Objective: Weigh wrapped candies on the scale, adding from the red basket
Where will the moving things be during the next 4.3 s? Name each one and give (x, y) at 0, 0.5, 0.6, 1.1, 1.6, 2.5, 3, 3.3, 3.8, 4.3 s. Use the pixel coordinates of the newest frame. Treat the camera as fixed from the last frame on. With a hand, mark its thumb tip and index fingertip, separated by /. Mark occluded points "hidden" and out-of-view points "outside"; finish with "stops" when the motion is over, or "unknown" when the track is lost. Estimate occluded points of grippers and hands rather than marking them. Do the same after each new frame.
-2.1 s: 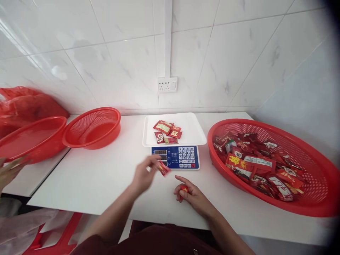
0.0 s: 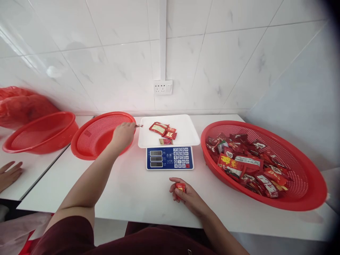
red and white candy packet: (138, 126) (116, 147) stops
dark red and beige candy packet: (166, 141) (168, 142) (169, 140) (164, 141) hidden hidden (121, 140) stops
square red packet with gold lettering: (171, 135) (171, 135) (171, 135) (171, 135) (171, 135) (127, 126) (104, 143) stops
large red packet with cream panel: (158, 128) (158, 128) (158, 128) (158, 128) (158, 128) (158, 128) (162, 128) (144, 121) (108, 136) (108, 136)
small red candy packet: (172, 130) (172, 130) (172, 130) (172, 130) (172, 130) (172, 130) (172, 130) (172, 130) (172, 130) (129, 127)
left hand: (134, 128)/(136, 128) (169, 144)/(171, 144) (168, 142)/(169, 143) (164, 142)/(163, 142) (143, 132)/(145, 130) (127, 125)/(131, 122) (163, 131)/(165, 128) (141, 124)/(145, 122) (168, 131)/(172, 129) (132, 127)/(132, 124)

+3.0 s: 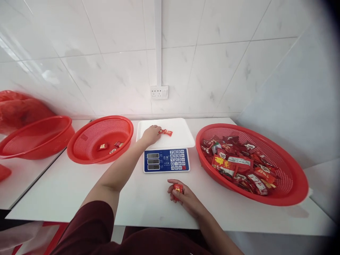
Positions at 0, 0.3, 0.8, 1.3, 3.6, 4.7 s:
large red packet with cream panel: (159, 131) (141, 124) (105, 139) stops
small red candy packet: (167, 132) (167, 132) (169, 133) (127, 130) hidden hidden
red packet with white label: hidden hidden hidden hidden (245, 130) (197, 126)
left hand: (160, 134)/(161, 131) (139, 128)/(142, 125) (165, 134)/(169, 132) (129, 130)/(130, 127) (178, 185)/(180, 185) (178, 187)/(182, 187)
right hand: (172, 190)/(168, 181) (171, 191)/(166, 183) (172, 190)/(168, 181) (170, 193)/(165, 184) (234, 134)/(235, 131) (191, 115)/(193, 119)

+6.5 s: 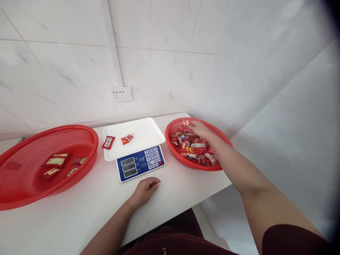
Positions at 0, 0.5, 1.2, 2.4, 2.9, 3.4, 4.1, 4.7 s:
red packet with white label: (108, 142) (108, 142) (108, 142) (118, 141) stops
large red, white and orange packet: hidden hidden (191, 138) (143, 140) stops

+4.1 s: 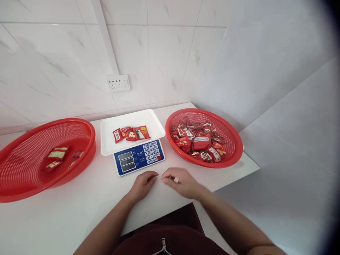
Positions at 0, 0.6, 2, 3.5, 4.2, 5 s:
small red candy with gold print: hidden (175, 134) (119, 143) stops
left hand: (156, 177)/(159, 176) (155, 178)/(158, 176) (155, 180)/(159, 182) (155, 179)/(159, 183) (127, 141)/(125, 136) (122, 135)/(123, 134)
right hand: (163, 178)/(162, 183) (178, 135)/(171, 134) (148, 176)/(147, 181) (155, 167)/(153, 176) (152, 170)/(151, 176) (151, 172)/(150, 177)

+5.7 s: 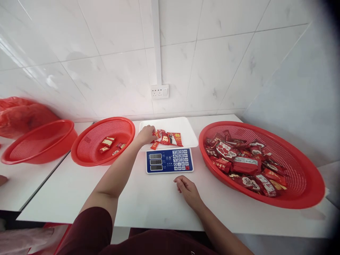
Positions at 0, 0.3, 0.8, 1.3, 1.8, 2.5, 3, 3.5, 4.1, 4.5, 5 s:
small red and gold candy: (156, 134) (154, 138) (183, 176) (180, 178) (179, 178) (172, 188) (172, 185) (175, 187) stops
small red candy with gold print: (155, 145) (155, 145) (155, 145) (159, 138) stops
left hand: (157, 137)/(155, 134) (161, 141)/(159, 139) (165, 157)/(167, 154) (157, 139)/(159, 135) (175, 143)/(176, 137) (176, 190)/(179, 185) (169, 181)/(166, 183) (173, 181)/(169, 188) (174, 183)/(170, 196) (173, 183)/(170, 196) (174, 186)/(170, 196)
right hand: (177, 179)/(175, 183) (177, 180)/(175, 180) (181, 177)/(177, 175) (178, 180)/(174, 177) (178, 180)/(174, 178) (171, 192)/(170, 194) (175, 184)/(175, 192) (174, 186)/(178, 195) (175, 186)/(179, 197) stops

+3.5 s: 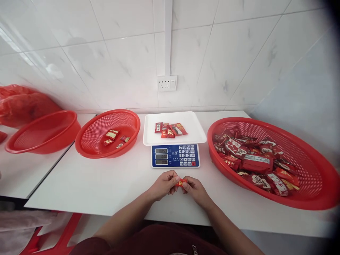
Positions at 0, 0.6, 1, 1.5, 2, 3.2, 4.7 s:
red perforated plastic basket: (108, 133) (108, 133) (108, 133) (108, 133) (108, 133) (108, 133) (30, 181)
left hand: (180, 176)/(175, 182) (181, 178)/(176, 191) (180, 178)/(175, 191) (180, 181)/(176, 191) (179, 176)/(177, 189) (141, 147)/(146, 153) (80, 157)/(84, 154)

